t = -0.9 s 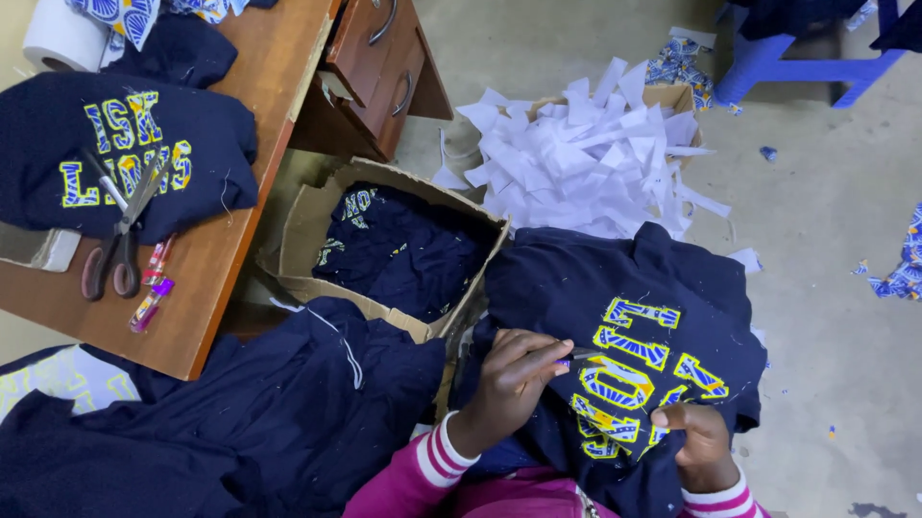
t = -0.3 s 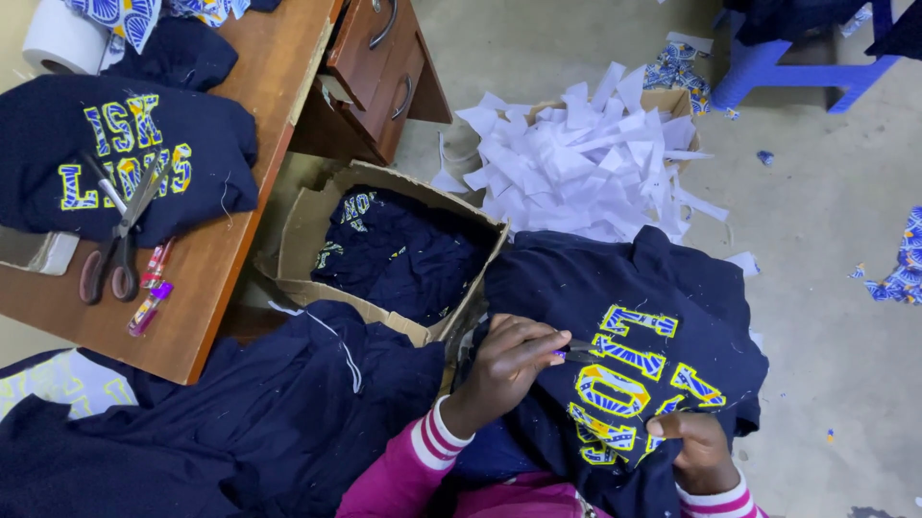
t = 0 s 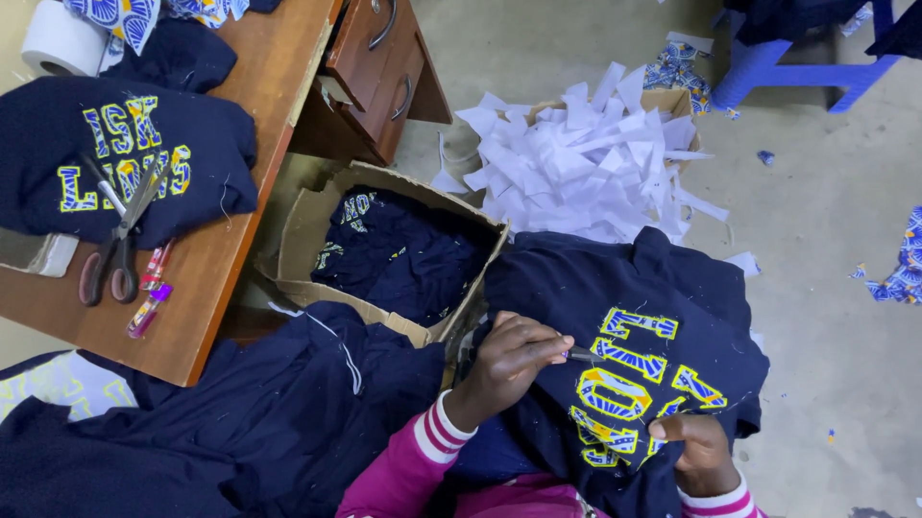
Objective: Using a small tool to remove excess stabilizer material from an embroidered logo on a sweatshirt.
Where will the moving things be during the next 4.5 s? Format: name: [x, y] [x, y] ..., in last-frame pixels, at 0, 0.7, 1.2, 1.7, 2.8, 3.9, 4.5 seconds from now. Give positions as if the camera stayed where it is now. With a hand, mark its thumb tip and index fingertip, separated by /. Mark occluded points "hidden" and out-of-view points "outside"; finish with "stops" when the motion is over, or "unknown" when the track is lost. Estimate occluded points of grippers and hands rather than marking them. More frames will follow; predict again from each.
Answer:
small thread snips: [578, 354] [564, 373] [585, 332] [586, 339] [599, 340] stops
left hand: [561, 355]/[572, 344] [573, 382]/[563, 350] [568, 344]/[583, 322] [569, 344]/[584, 327] [590, 351]/[604, 327] [589, 348]/[605, 331] [583, 346]/[599, 330]
right hand: [651, 428]/[652, 359] [647, 427]/[648, 360] [645, 422]/[645, 368] [646, 431]/[647, 367] [643, 404]/[647, 372] [642, 423]/[632, 406] [638, 406]/[639, 380]

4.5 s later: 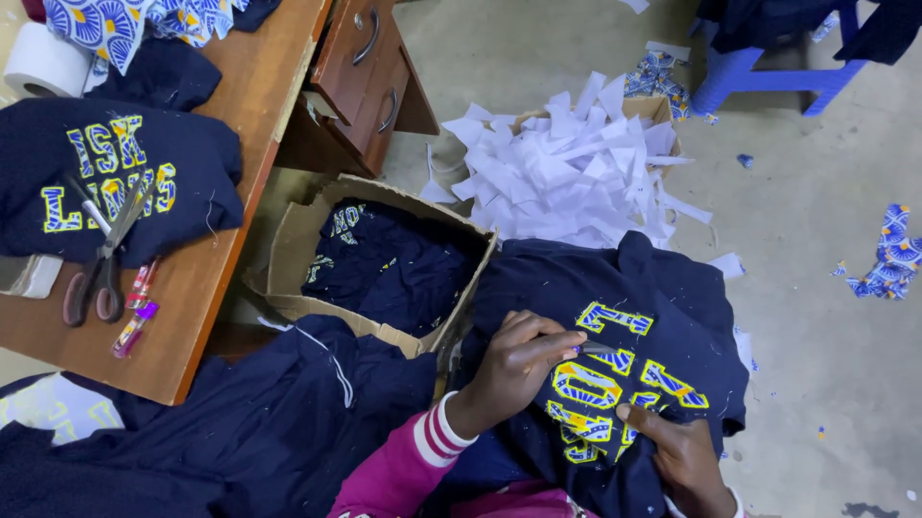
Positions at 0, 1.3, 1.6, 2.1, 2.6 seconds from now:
small thread snips: [588, 350] [595, 392] [594, 390] [583, 370] [590, 356]
left hand: [567, 354]/[582, 337] [592, 405]/[581, 383] [589, 404]/[583, 387] [572, 378]/[580, 354] [577, 361]/[588, 347]

